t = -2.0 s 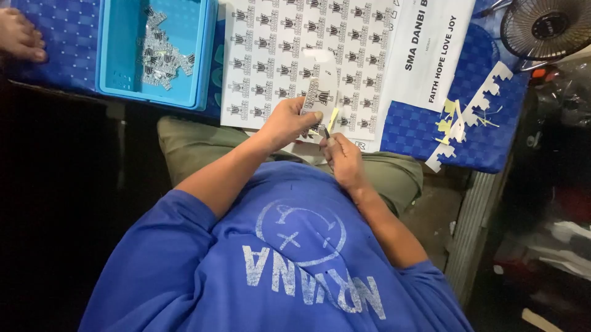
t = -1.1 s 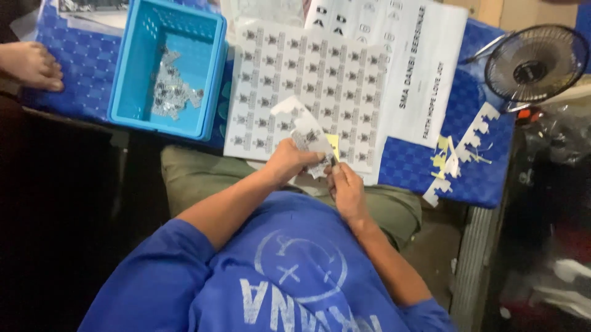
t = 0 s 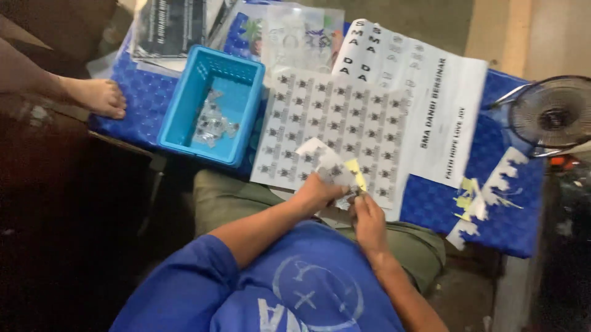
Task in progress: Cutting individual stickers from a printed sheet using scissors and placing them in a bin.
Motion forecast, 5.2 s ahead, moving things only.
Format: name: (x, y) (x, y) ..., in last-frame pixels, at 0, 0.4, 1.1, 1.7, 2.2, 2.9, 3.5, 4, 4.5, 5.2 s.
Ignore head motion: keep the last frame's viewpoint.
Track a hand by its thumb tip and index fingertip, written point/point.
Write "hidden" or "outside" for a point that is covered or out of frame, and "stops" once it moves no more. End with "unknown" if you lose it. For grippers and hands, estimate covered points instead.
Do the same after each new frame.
strip of printed stickers: (331, 168) (334, 167) (346, 162) (347, 164) (353, 167) (358, 173) (360, 171) (364, 178) (364, 171) (363, 177)
left hand: (346, 192)/(340, 185) (345, 190)/(335, 197) (342, 187)/(343, 181) (344, 189)/(346, 183) (345, 187)/(337, 184) (348, 181)/(345, 179) (348, 185)/(346, 190) (350, 186)/(348, 190) (345, 184)/(347, 180) (345, 187)/(345, 191)

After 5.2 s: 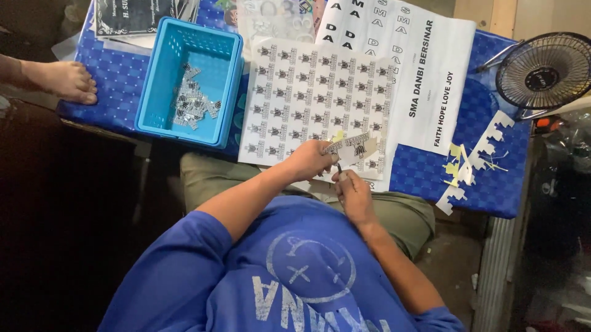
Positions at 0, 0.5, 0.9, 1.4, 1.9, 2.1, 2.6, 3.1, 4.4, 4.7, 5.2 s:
strip of printed stickers: (351, 148) (354, 150) (353, 150) (354, 151) (353, 151) (353, 152) (351, 152) (351, 148) (340, 138) stops

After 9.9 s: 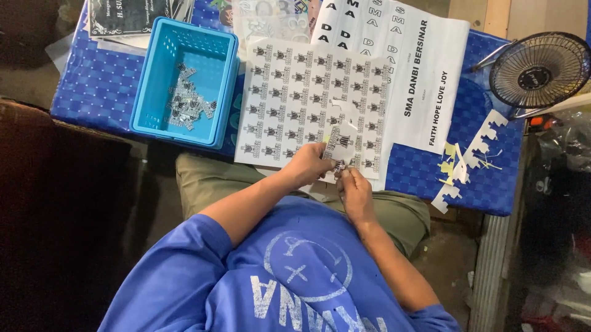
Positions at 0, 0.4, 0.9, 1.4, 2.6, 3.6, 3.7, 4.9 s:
strip of printed stickers: (341, 141) (344, 141) (345, 141) (347, 150) (348, 153) (348, 156) (348, 156) (336, 151)
left hand: (332, 165)/(334, 163) (331, 164)/(331, 159) (335, 155)/(327, 157) (333, 153)/(331, 155) (326, 161)/(328, 162) (326, 163)/(328, 164) (326, 164)/(327, 165) (322, 160)/(325, 158)

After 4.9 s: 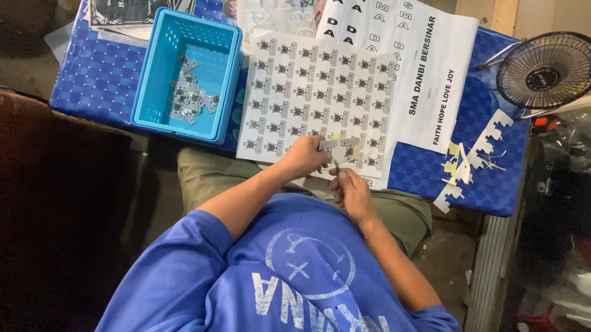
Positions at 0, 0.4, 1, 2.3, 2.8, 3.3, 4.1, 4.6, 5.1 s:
small red-handled scissors: (338, 172) (358, 177) (357, 155) (332, 169) (360, 168) (353, 171) (357, 182) (337, 172) (334, 174)
strip of printed stickers: (340, 149) (331, 120) (334, 131) (336, 150) (329, 136) (319, 101) (313, 113) (335, 147) (337, 156)
left hand: (325, 159)/(329, 157) (322, 133)/(321, 124) (317, 140)/(318, 135) (320, 157)/(322, 158) (315, 144)/(318, 145) (296, 123)/(298, 126) (298, 127)/(305, 130) (318, 151)/(321, 154) (321, 155)/(323, 160)
right hand: (342, 172)/(329, 181) (370, 164)/(349, 164) (362, 149)/(345, 151) (336, 168)/(323, 175) (356, 165)/(346, 168) (351, 163)/(345, 157) (366, 164)/(356, 162) (340, 169)/(326, 176) (338, 174)/(327, 179)

